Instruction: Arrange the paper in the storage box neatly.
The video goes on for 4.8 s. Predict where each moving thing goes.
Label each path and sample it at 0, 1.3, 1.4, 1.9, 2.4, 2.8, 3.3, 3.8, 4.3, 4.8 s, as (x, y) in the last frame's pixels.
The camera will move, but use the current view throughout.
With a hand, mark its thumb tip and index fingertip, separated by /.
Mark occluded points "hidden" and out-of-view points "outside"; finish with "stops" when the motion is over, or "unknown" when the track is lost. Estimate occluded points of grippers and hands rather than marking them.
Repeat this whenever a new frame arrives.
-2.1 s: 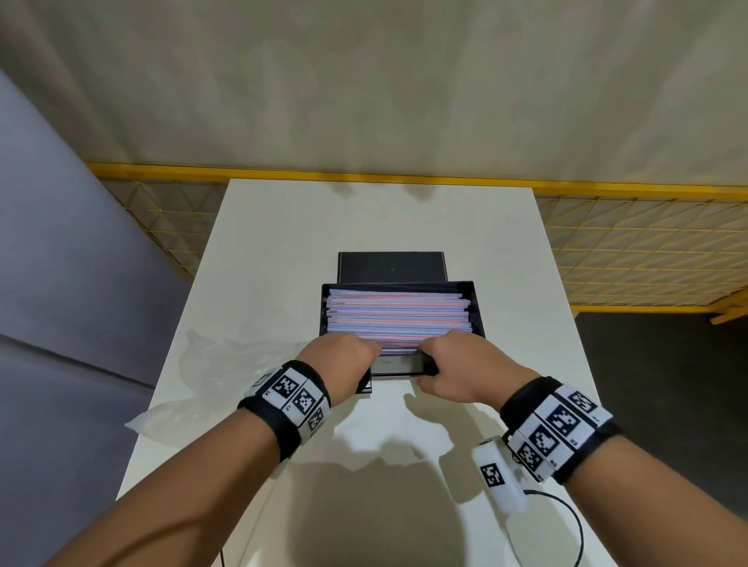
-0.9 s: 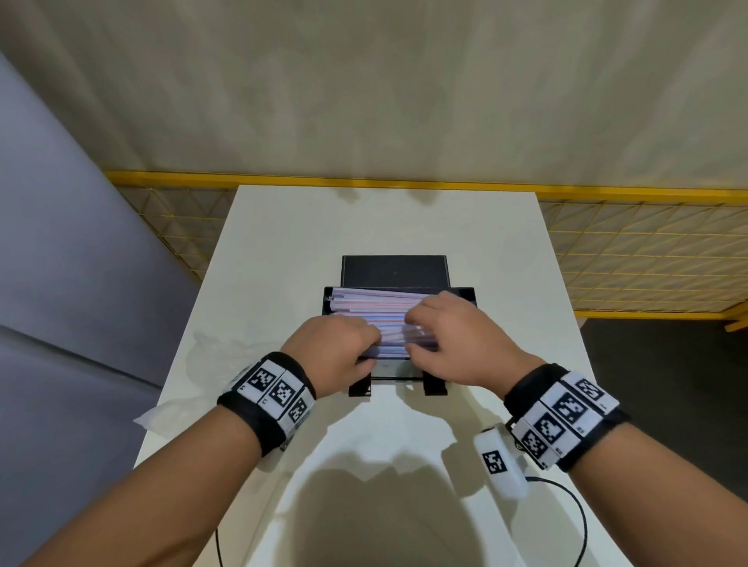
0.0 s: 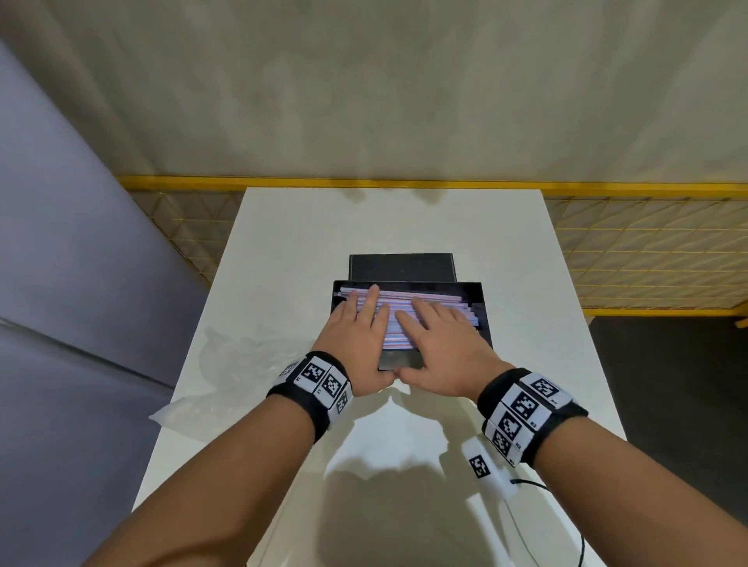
black storage box: (410, 327) (424, 309) (411, 313) (411, 321) (415, 329) stops
bunch of striped paper straws: (403, 318) (419, 300) (410, 305) (407, 319) (413, 323) (411, 322) (411, 329) (410, 331) (408, 329) (404, 326)
left hand: (396, 369)/(384, 305) (325, 269)/(367, 273) (323, 273)/(365, 276) (335, 304)/(331, 285) (340, 316)/(349, 296) (340, 319)/(348, 316) (342, 307)/(351, 291) (347, 313)/(348, 310) (321, 270)/(322, 273) (355, 325)/(350, 300)
right hand: (400, 372)/(402, 317) (496, 321)/(494, 342) (492, 326)/(492, 349) (492, 331)/(489, 350) (485, 338)/(487, 353) (380, 338)/(399, 323) (371, 337)/(398, 327) (375, 338)/(400, 332) (383, 313)/(392, 299) (438, 318)/(433, 322)

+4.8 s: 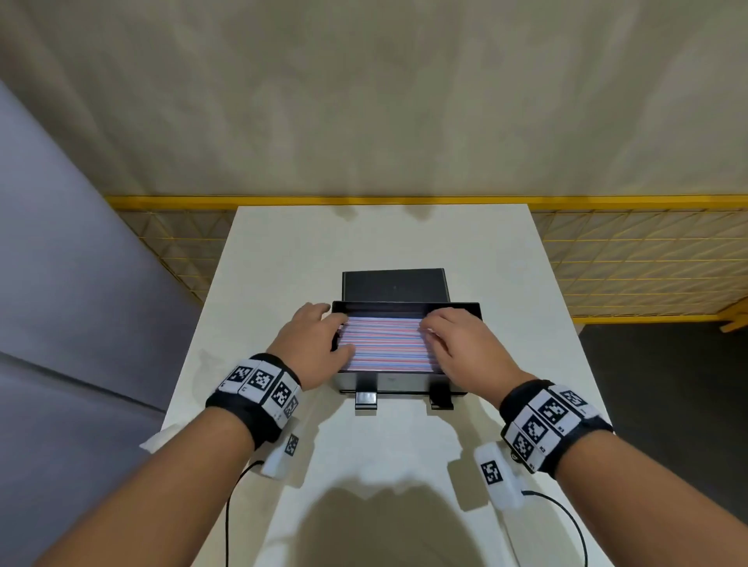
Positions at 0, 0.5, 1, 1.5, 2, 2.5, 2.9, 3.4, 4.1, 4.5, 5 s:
black storage box: (406, 347) (405, 348) (413, 349) (398, 341) (404, 356) (427, 360) (415, 358) (407, 364) (403, 336) (399, 328) (398, 324)
bunch of striped paper straws: (399, 344) (402, 343) (414, 346) (394, 332) (396, 353) (419, 355) (408, 353) (402, 362) (399, 330) (394, 322) (393, 318)
left hand: (350, 344)/(344, 319) (345, 315)/(357, 328) (335, 283)/(376, 306) (302, 298)/(346, 305) (307, 323)/(350, 327) (322, 317)/(367, 325) (323, 322)/(363, 326) (336, 366)/(353, 340) (336, 331)/(346, 311) (331, 323)/(342, 306) (332, 318)/(344, 301)
right hand: (432, 336)/(427, 339) (458, 338)/(453, 329) (490, 375)/(468, 344) (487, 361)/(474, 355) (492, 362)/(478, 363) (502, 364)/(488, 367) (501, 359)/(489, 359) (485, 368)/(466, 362) (479, 335)/(463, 332) (473, 327)/(459, 326) (470, 317)/(456, 321)

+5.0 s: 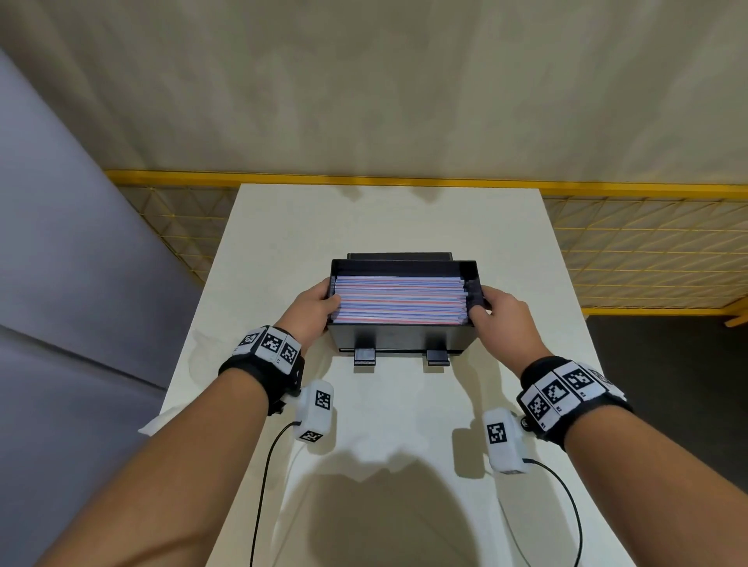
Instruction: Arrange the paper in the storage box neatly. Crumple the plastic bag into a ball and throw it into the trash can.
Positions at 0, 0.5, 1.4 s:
clear plastic bag: (205, 378) (244, 391) outside
left hand: (337, 299)/(349, 282) (280, 385)/(243, 345) (233, 368)/(220, 309)
right hand: (479, 302)/(464, 305) (501, 308)/(514, 284) (183, 346)/(164, 341)

